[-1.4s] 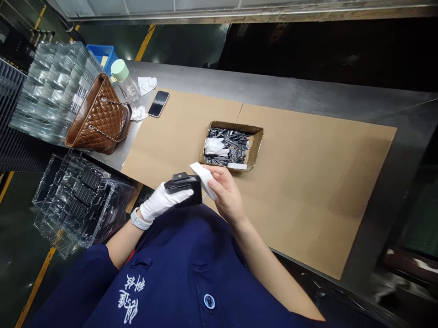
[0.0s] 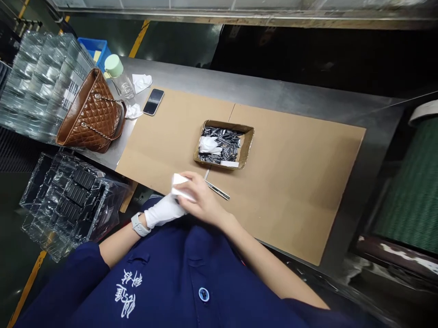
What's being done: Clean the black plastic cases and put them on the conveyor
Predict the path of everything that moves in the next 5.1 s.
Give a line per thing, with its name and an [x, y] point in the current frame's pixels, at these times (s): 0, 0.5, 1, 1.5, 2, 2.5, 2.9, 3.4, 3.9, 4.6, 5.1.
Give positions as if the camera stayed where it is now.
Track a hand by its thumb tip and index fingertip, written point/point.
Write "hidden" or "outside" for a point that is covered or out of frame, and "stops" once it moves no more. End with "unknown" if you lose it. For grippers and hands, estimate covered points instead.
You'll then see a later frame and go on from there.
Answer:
black ribbed plastic case: [176, 184] [171, 167] [163, 160] [142, 147] [155, 147] [186, 153] [190, 144] [170, 134] [173, 144] [188, 148] [189, 150]
white sponge block: [182, 187] [189, 164] [175, 167] [236, 149] stops
slim utility knife: [218, 190] [218, 190] [218, 190] [218, 190] [218, 190] [218, 190] [218, 190] [218, 190] [216, 174] [208, 145] [210, 146]
left hand: [187, 198]/[188, 190] [161, 157]/[169, 156] [156, 153]/[165, 149] [147, 134]/[158, 129] [153, 136]/[169, 135] [187, 151]/[192, 141] [200, 142]/[205, 133] [167, 127]/[176, 121] [151, 120]/[174, 114] [170, 130]/[200, 120] [173, 133]/[207, 125]
right hand: [182, 199]/[176, 192] [190, 169]/[186, 156] [175, 165]/[173, 155] [159, 160]/[159, 158] [155, 169]/[160, 165] [184, 175]/[206, 140] [201, 155]/[213, 136] [232, 146]/[230, 137] [216, 173]/[214, 169] [202, 140]/[199, 105] [204, 142]/[202, 108]

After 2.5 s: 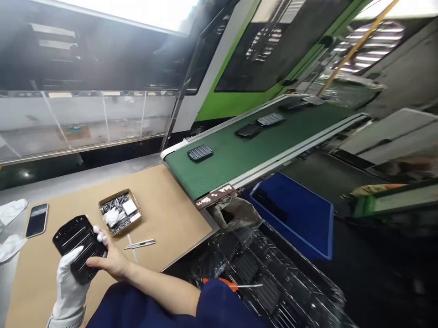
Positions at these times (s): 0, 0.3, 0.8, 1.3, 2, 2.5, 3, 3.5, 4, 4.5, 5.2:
black ribbed plastic case: [80, 248] [83, 236] [60, 241] [65, 249] [68, 249] [71, 249] [76, 248] [74, 245] [79, 244] stops
slim utility knife: [140, 244] [140, 244] [140, 244] [129, 234] [93, 229] [95, 228] [96, 228] [88, 226] [84, 230] [83, 228] [96, 216]
left hand: [80, 246]/[80, 235] [88, 230]/[88, 221] [53, 239]/[61, 227] [27, 249]/[54, 226] [45, 249]/[68, 226] [50, 248]/[76, 224] [57, 243]/[76, 222] [51, 244]/[72, 223] [59, 242]/[73, 222] [66, 241]/[73, 222] [71, 233]/[78, 218]
right hand: [84, 270]/[95, 223] [97, 237]/[98, 217] [116, 213]/[113, 207] [123, 236]/[122, 234] [75, 237]/[56, 224] [77, 237]/[58, 225] [77, 238]/[57, 228] [74, 236]/[60, 222] [72, 239]/[56, 223] [72, 236]/[59, 224] [66, 227]/[78, 235]

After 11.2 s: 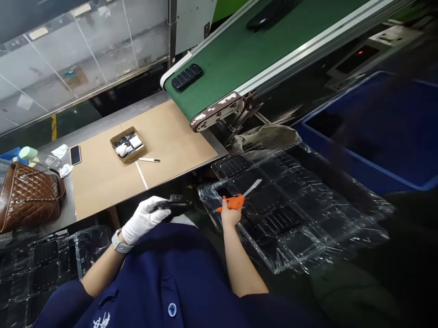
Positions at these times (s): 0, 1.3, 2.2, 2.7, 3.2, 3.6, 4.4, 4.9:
black ribbed plastic case: [171, 205] [140, 245] [109, 249] [103, 256] [104, 260] [109, 256] [139, 216] [204, 235]
orange air blow gun: [234, 202] [219, 200] stops
left hand: [170, 210]/[168, 206] [149, 249]/[154, 251] [116, 255]/[125, 247] unknown
right hand: [226, 196]/[232, 198] [139, 234]/[133, 241] [99, 225]/[99, 242] [85, 251]/[92, 251] [95, 244]/[98, 246] [129, 221]/[130, 221] [147, 219]/[146, 214] [218, 253]/[213, 240]

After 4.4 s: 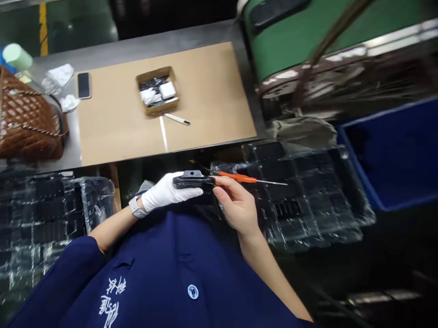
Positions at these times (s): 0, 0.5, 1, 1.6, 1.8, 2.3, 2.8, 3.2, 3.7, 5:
black ribbed plastic case: [194, 181] [323, 228] [365, 243] [386, 244] [368, 231] outside [400, 238] [389, 230] [345, 208] [325, 219]
left hand: [203, 192]/[204, 179] [308, 248]/[303, 233] [343, 260]/[321, 239] [377, 260]/[325, 237] [384, 248]/[355, 240] [411, 273]/[399, 259] [345, 239]/[311, 227] [339, 233]/[309, 223] [313, 215]/[293, 208] [230, 182]/[215, 183]
right hand: [211, 188]/[204, 181] [339, 253]/[316, 233] [361, 268]/[351, 250] [363, 252]/[354, 238] [341, 238]/[324, 224] [415, 280]/outside [392, 227]/[347, 221] [411, 217]/[336, 212] [339, 202]/[309, 192] [299, 211]/[312, 217]

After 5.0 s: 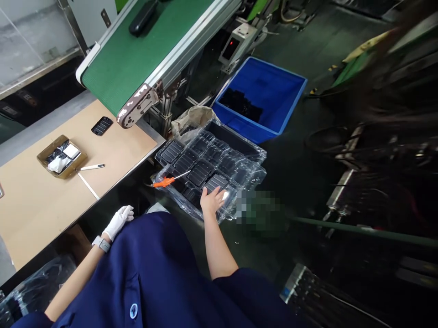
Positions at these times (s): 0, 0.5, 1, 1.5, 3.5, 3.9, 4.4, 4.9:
black ribbed plastic case: [217, 185] [206, 185] hidden hidden hidden hidden hidden hidden
black ribbed plastic case: [102, 126] [102, 126] [102, 126] [98, 131] [42, 183] [41, 180] [36, 177] [41, 176]
white wiping cloth: [58, 164] [58, 164] [58, 164] [58, 164] [9, 171] [15, 173] [22, 169] [19, 166]
right hand: [207, 187]/[218, 185] [180, 168]/[186, 165] [94, 145]/[97, 143] [88, 138]/[91, 136] [19, 178]/[8, 183] [20, 175]/[20, 179] [25, 169]/[27, 172] [22, 169]/[27, 169]

